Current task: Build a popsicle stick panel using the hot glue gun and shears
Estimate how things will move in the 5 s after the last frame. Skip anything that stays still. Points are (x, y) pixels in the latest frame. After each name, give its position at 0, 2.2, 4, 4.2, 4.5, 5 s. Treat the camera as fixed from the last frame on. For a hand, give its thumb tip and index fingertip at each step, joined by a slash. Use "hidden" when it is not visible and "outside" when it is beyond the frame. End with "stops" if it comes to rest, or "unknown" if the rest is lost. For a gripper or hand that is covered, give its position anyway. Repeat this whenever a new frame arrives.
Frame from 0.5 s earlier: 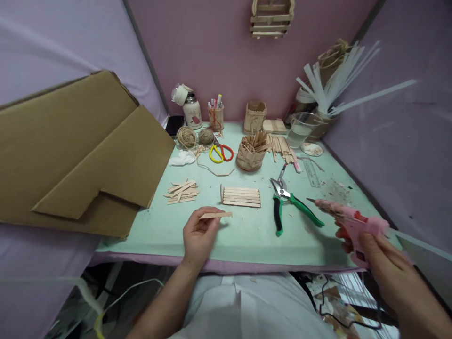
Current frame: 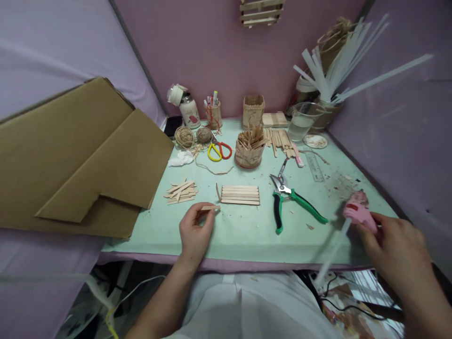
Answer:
pink hot glue gun: hidden (319, 230) hidden (358, 212) (355, 216) (358, 220)

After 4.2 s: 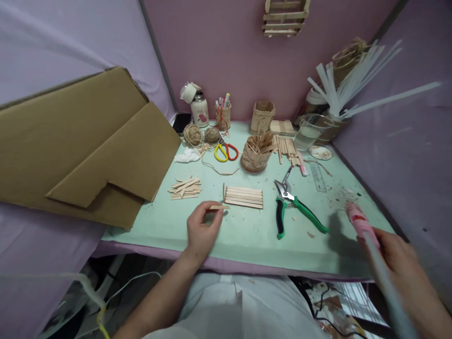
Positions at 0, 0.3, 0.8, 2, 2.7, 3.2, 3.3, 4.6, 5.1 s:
trimmed popsicle stick: (218, 207) (221, 203) (222, 202) (227, 199) stops
left hand: (221, 209)/(221, 207) (223, 205)/(223, 204) (224, 205)/(225, 203) (218, 204)/(232, 193) (220, 206)/(229, 196) (224, 202)/(233, 201) (225, 201)/(233, 201) (222, 200)/(225, 206) (221, 200)/(227, 205)
right hand: (358, 231)/(356, 233) (349, 232)/(362, 233) (292, 211)/(291, 204) (229, 196)/(231, 200) (227, 197)/(231, 201) (227, 197)/(229, 200) stops

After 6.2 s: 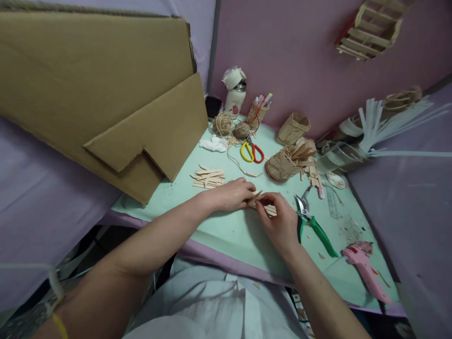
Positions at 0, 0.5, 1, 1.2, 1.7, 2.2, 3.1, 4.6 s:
trimmed popsicle stick: (256, 201) (256, 202) (255, 201) (255, 201) (254, 201) (254, 202) (255, 202) (256, 210)
right hand: (259, 201)/(259, 200) (253, 206)/(254, 204) (252, 206)/(251, 207) (252, 206)/(252, 208) (250, 207)/(251, 208) (250, 206)/(251, 208) (251, 207)/(251, 208) (255, 215)/(253, 215)

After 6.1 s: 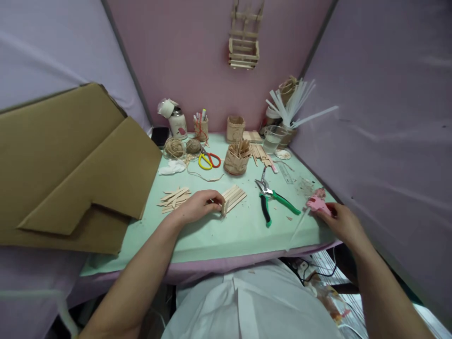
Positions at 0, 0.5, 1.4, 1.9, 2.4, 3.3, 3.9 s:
pink hot glue gun: (320, 205) (277, 230) (254, 235) stops
right hand: (315, 208)/(318, 207) (277, 236)/(262, 233) (252, 244)/(245, 234) (252, 244)/(245, 234) (250, 246)/(244, 235) stops

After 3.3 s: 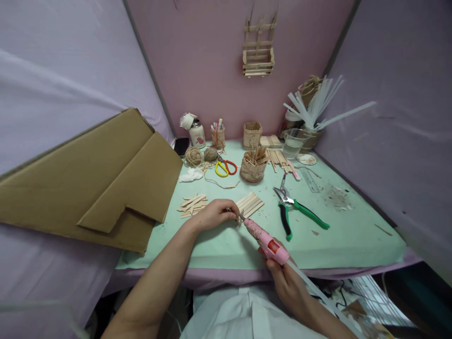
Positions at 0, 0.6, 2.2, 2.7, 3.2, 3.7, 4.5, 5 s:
pink hot glue gun: (270, 245) (271, 245) (323, 254) (334, 242) (266, 252) (263, 248) stops
right hand: (266, 260)/(261, 249) (267, 260)/(261, 250) (315, 258)/(297, 230) (331, 244)/(309, 225) (270, 259)/(258, 241) (266, 256)/(259, 250) (266, 255)/(261, 253) (266, 256)/(262, 255)

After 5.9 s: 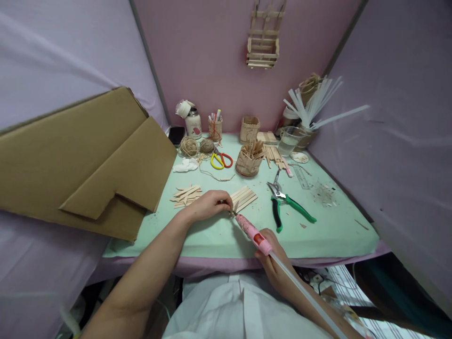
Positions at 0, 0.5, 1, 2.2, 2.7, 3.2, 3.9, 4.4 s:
pink hot glue gun: (256, 237) (254, 237) (338, 217) stops
right hand: (257, 245)/(254, 246) (257, 244)/(255, 249) (333, 218)/(333, 229) (238, 213)/(235, 214) stops

